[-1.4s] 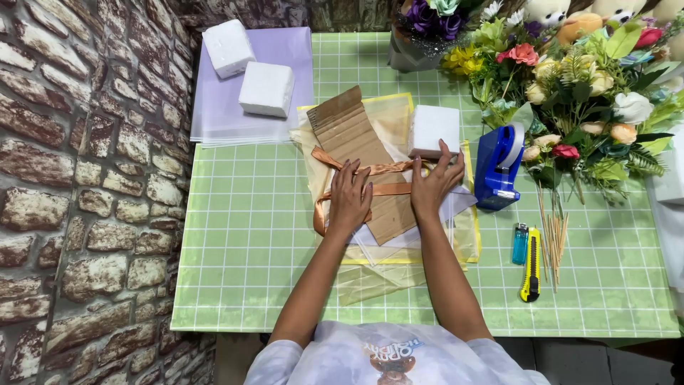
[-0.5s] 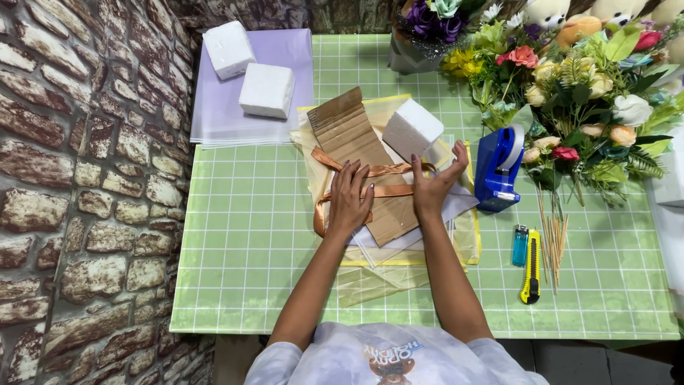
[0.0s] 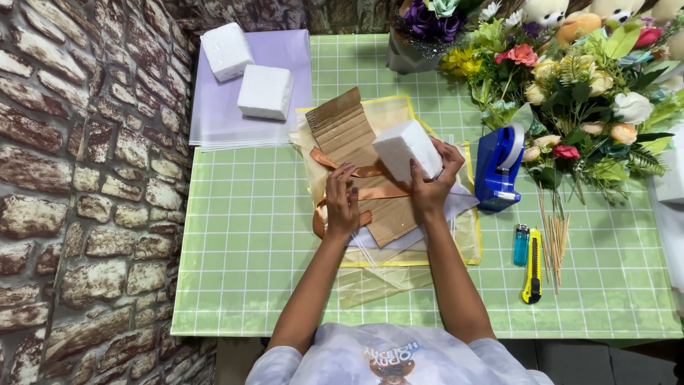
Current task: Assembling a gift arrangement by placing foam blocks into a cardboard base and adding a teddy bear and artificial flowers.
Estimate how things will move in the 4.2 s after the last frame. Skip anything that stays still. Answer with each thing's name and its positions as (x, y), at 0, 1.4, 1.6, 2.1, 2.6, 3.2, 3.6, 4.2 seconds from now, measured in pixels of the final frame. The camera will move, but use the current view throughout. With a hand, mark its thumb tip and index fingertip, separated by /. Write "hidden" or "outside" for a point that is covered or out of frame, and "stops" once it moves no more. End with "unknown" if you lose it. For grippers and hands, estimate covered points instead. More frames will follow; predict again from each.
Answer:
white foam block: (407, 152) (386, 197) (387, 196) (392, 195) (394, 193) (394, 193) (394, 196) (389, 197)
cream teddy bear: (545, 13) (545, 13) (545, 13) (545, 13) (545, 13) (542, 1) outside outside
left hand: (354, 187)/(356, 167) (370, 194)/(372, 174) (371, 192)/(373, 174) (373, 191)/(374, 171) (372, 186)/(374, 169) (372, 181)/(376, 167) (372, 184)/(376, 169) (368, 184)/(368, 166)
right hand: (412, 158)/(444, 146) (391, 173)/(389, 171) (405, 171)/(401, 168) (510, 126)/(509, 124) (566, 17)/(568, 18) (546, 27)/outside (548, 21)/outside outside

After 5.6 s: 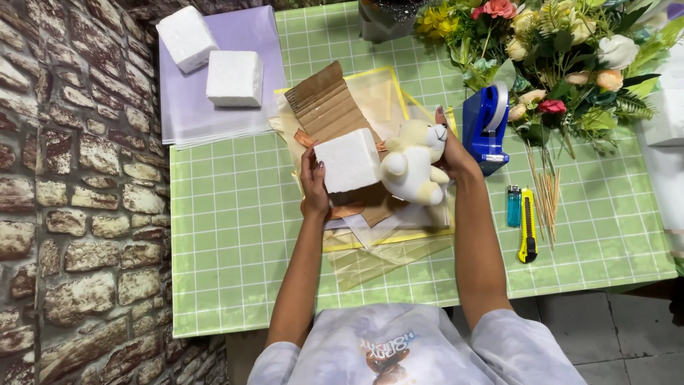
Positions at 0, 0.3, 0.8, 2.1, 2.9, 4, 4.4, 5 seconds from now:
white foam block: (347, 161) (336, 160) (344, 172) (345, 174) (358, 183) (374, 164) stops
cream teddy bear: (415, 161) (397, 169) (397, 166) (399, 175) (320, 165) (250, 210) stops
left hand: (319, 163)/(315, 141) (310, 157)/(304, 138) (338, 166)/(300, 142) (354, 180)/(350, 168) (302, 182)/(294, 167) (368, 176)/(339, 152) (359, 167)/(342, 147) (359, 173)/(342, 148)
right hand: (432, 101)/(411, 137) (410, 119)/(400, 142) (409, 127)/(411, 121) (397, 156)/(404, 139) (362, 156)/(362, 139) (380, 201)/(396, 141) (381, 202)/(399, 143) (382, 193)/(394, 148)

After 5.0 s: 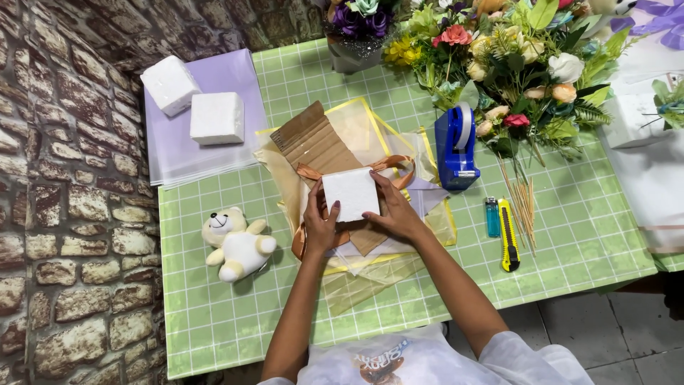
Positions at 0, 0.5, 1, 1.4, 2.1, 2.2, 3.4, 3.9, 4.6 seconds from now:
white artificial rose: (565, 66) (565, 66) (565, 66) (565, 66) (581, 72) (566, 80) (482, 119) stops
left hand: (338, 201)/(320, 178) (336, 201)/(319, 178) (335, 203)/(319, 181) (418, 180)/(413, 163) (513, 149)/(517, 122) (513, 143)/(514, 119) (498, 137)/(494, 131) stops
right hand: (362, 218)/(370, 174) (364, 216)/(369, 175) (526, 140)/(509, 145) (554, 116)/(545, 119) (543, 106)/(547, 101) (534, 120)/(540, 114) (526, 74)/(522, 76) (524, 79)/(533, 69) (532, 92)/(538, 99)

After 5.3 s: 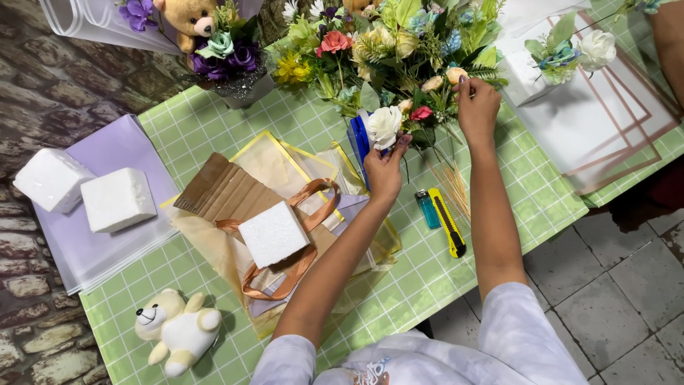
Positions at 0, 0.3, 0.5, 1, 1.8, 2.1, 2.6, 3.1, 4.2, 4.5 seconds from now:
white artificial rose: (384, 126) (385, 126) (389, 128) (387, 125) (379, 126) (380, 126) (379, 126) (372, 130) (307, 167) (307, 167)
peach rose sprig: (447, 79) (446, 84) (453, 77) (457, 91) (501, 61) (525, 51) (544, 115) (502, 122) (470, 113) (488, 99)
pale blue artificial rose: hidden hidden hidden (445, 44) (450, 140) (455, 146) (405, 112) (389, 108) (399, 160) (377, 147)
left hand: (405, 138)/(399, 132) (406, 138)/(401, 133) (405, 143)/(398, 135) (404, 143)/(402, 134) (402, 143)/(399, 132) (403, 144)/(400, 136) (401, 143)/(402, 136) (404, 145)/(398, 132) (408, 164)/(414, 144) (404, 146)/(385, 142)
right hand: (463, 77)/(454, 90) (442, 111)/(464, 82) (451, 106)/(476, 73) (449, 116)/(459, 91) (484, 83)/(493, 68) (497, 87)/(521, 61) (539, 117)/(504, 134) (500, 117)/(482, 143) (463, 119)/(451, 125) (478, 107)/(470, 111)

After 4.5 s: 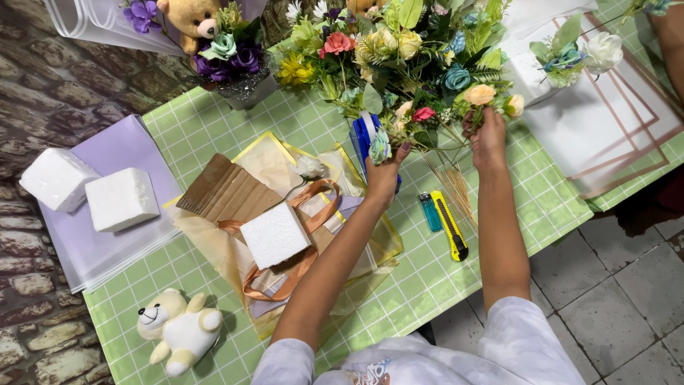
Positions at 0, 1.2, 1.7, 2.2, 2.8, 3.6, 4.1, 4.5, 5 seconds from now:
white artificial rose: (310, 167) (310, 167) (310, 167) (310, 167) (310, 167) (310, 165) (310, 165) (332, 149) (428, 72)
peach rose sprig: (494, 101) (471, 89) stops
pale blue artificial rose: (381, 148) (381, 139) (379, 141) (378, 141) (377, 141) (294, 140) (254, 159) (250, 155) (284, 152)
blue flower sprig with green leaves: (389, 98) (396, 87) (411, 68) (434, 58) (408, 123) (324, 118) (278, 148) (275, 142) (312, 135)
left hand: (408, 147)/(389, 143) (407, 141)/(399, 139) (406, 141)/(400, 141) (404, 141)/(399, 140) (401, 140)/(394, 136) (333, 141)/(324, 134) (285, 165)/(284, 161) (283, 159)/(282, 153) (323, 161)/(317, 161)
right hand: (483, 109)/(475, 112) (412, 84)/(407, 84) (435, 72)/(426, 64) (440, 68)/(450, 68) (416, 133)/(421, 118) (372, 130)/(362, 127) (320, 172)/(313, 152) (343, 143)/(340, 144) (449, 61)/(440, 59)

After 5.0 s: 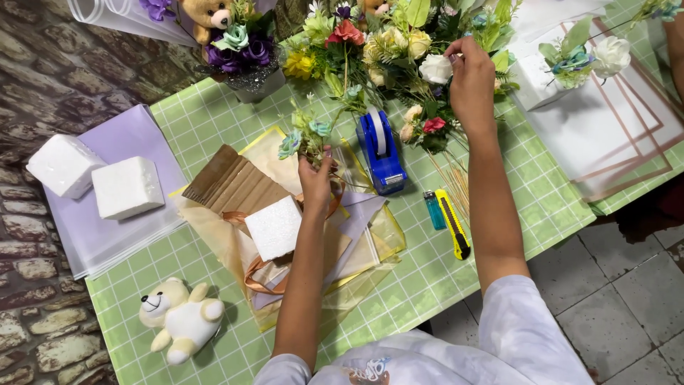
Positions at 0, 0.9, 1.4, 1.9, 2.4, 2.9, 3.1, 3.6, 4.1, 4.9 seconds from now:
white artificial rose: (435, 68) (396, 107) stops
pale blue artificial rose: (290, 144) (285, 145) (283, 147) (286, 148) (286, 147) (286, 149) (289, 148) (291, 146) (287, 155) (285, 232)
blue flower sprig with green leaves: (317, 128) (306, 128) (305, 128) (307, 129) (307, 129) (308, 130) (311, 128) (312, 128) (308, 133) (322, 186)
coral pink rose sprig: (345, 33) (345, 33) (345, 33) (341, 33) (342, 36) (341, 20) (345, 25) (345, 50) (314, 125) (292, 245)
yellow artificial flower: (300, 64) (301, 63) (306, 38) (302, 87) stops
left hand: (327, 155)/(321, 155) (320, 152)/(312, 146) (318, 153)/(311, 147) (320, 154)/(313, 148) (320, 154)/(314, 148) (321, 156)/(314, 150) (323, 155)/(317, 149) (325, 154)/(318, 147) (319, 163)/(311, 161) (313, 232)/(317, 224)
right hand: (456, 59)/(447, 56) (353, 91)/(346, 97) (342, 61)/(338, 56) (346, 73)/(346, 53) (349, 85)/(343, 65) (359, 56)/(369, 34) (356, 64)/(363, 45) (356, 80)/(358, 67) (325, 147)/(324, 130) (311, 235)/(315, 224)

